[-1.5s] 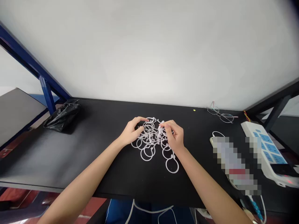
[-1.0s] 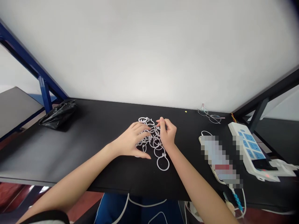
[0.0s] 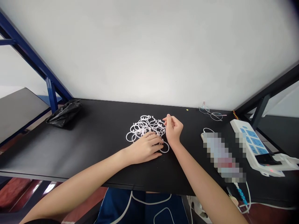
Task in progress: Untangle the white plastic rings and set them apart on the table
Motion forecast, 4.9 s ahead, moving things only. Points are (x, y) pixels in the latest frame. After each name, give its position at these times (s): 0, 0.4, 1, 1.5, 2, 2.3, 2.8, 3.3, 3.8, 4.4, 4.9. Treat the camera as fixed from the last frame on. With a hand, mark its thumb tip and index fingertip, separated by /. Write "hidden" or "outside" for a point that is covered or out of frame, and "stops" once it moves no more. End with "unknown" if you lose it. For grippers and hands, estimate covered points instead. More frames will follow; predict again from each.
pile of white plastic rings: (147, 130) (145, 129) (143, 134) (142, 138) stops
white plastic ring: hidden hidden hidden (151, 124) (155, 126) (153, 126) (149, 120) (150, 123) (151, 124) (147, 123) (142, 125)
left hand: (162, 154)/(163, 150) (159, 147)/(161, 148) (150, 131)/(152, 133) (152, 133)/(151, 120) (149, 127)/(150, 123) (149, 125)/(149, 123) (145, 121)/(144, 120) (150, 129)/(151, 120) (151, 130)/(155, 120) (148, 126)/(149, 117) (143, 124)/(146, 122)
right hand: (168, 114)/(163, 122) (170, 113)/(165, 121) (154, 120)/(156, 123) (155, 122)/(155, 124) (156, 118)/(156, 123) (156, 116)/(153, 119) (148, 126)/(150, 118) (147, 128)/(150, 120) (147, 128)/(150, 122) (152, 127)/(149, 120) (148, 128)/(145, 127)

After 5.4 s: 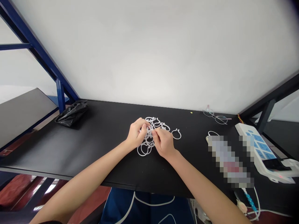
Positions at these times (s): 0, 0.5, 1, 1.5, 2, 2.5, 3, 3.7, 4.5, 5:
white plastic ring: (147, 128) (147, 129) (147, 132) (146, 134) (124, 113) hidden hidden (115, 119) stops
left hand: (146, 123)/(150, 129) (145, 125)/(148, 132) (145, 127)/(148, 136) (145, 127)/(148, 136) (124, 110)/(125, 115) (120, 115)/(119, 117) (124, 114)/(124, 113) (144, 123)/(145, 122) (144, 126)/(145, 127) (143, 126)/(145, 126)
right hand: (154, 131)/(155, 139) (153, 133)/(154, 142) (153, 137)/(152, 145) (153, 138)/(150, 146) (172, 128)/(166, 133) (169, 131)/(167, 139) (169, 134)/(164, 139) (174, 131)/(174, 134) (176, 130)/(178, 131) (175, 130)/(178, 131)

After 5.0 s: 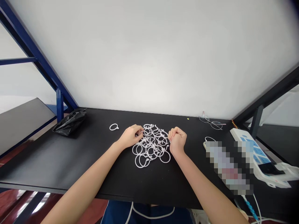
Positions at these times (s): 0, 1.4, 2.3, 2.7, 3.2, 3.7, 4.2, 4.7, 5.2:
white plastic ring: hidden (144, 128) (144, 130) (145, 131) (145, 131) stops
left hand: (141, 133)/(143, 133) (144, 124)/(144, 124) (150, 132)/(148, 127) (151, 133)/(149, 128) (151, 133)/(152, 129) (153, 133)/(151, 131) (152, 131)/(149, 134) (152, 132)/(149, 133) (151, 130)/(149, 136)
right hand: (172, 136)/(175, 138) (171, 137)/(175, 138) (152, 136)/(151, 133) (152, 136)/(151, 134) (152, 136)/(150, 135) stops

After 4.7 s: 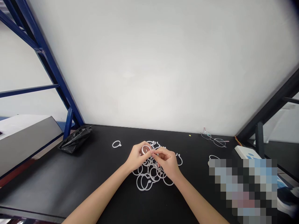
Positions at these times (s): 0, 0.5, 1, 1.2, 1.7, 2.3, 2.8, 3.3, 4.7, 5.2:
left hand: (154, 150)/(151, 151) (152, 147)/(151, 154) (150, 147)/(147, 156) (150, 147)/(147, 156) (149, 149)/(147, 157) (149, 149)/(148, 157) (149, 149)/(148, 157) (149, 148)/(147, 158) (125, 139)/(121, 141) (124, 140)/(121, 139)
right hand: (152, 154)/(152, 155) (153, 152)/(152, 154) (154, 156)/(156, 163) (154, 156)/(157, 163) (154, 157)/(156, 163) (153, 157)/(155, 163) (153, 157)/(155, 164) (153, 157)/(155, 164) (190, 140)/(194, 149) (184, 138)/(189, 149)

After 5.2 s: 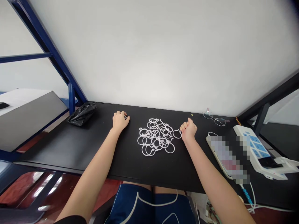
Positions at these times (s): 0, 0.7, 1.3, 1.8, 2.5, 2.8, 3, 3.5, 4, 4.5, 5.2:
white plastic ring: (177, 134) (177, 134) (177, 130) (175, 128) (179, 126) (178, 125) (178, 125) (182, 122) (187, 118) (182, 119) (175, 122)
left hand: (129, 117)/(127, 116) (130, 115)/(128, 114) (144, 119)/(143, 118) (145, 121)/(145, 120) (152, 126)/(151, 117) (162, 149)/(164, 125) (162, 148)/(164, 129) (160, 134)/(161, 126) (155, 124)/(157, 122) (155, 125)/(157, 124) (155, 125)/(157, 125)
right hand: (188, 117)/(191, 126) (186, 115)/(189, 126) (185, 118)/(184, 128) (177, 117)/(179, 125) (180, 122)/(178, 123) stops

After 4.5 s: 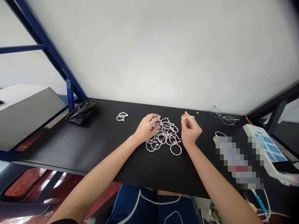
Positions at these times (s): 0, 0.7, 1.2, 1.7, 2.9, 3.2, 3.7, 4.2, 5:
white plastic ring: (189, 118) (181, 122) (168, 122) (162, 123) (158, 124) (157, 126) stops
left hand: (158, 124)/(161, 123) (158, 124)/(161, 124) (162, 127)/(164, 117) (164, 127)/(163, 119) (161, 127)/(159, 122) (162, 126)/(159, 123) (159, 123)/(158, 123) (157, 122)/(157, 124) (154, 122)/(157, 126)
right hand: (183, 118)/(182, 115) (179, 118)/(179, 118) (173, 121)/(172, 121) (167, 125)/(164, 122) (164, 128)/(162, 127) (162, 129)/(160, 129) (162, 129)/(160, 130) (163, 128)/(161, 131) (162, 129)/(161, 134)

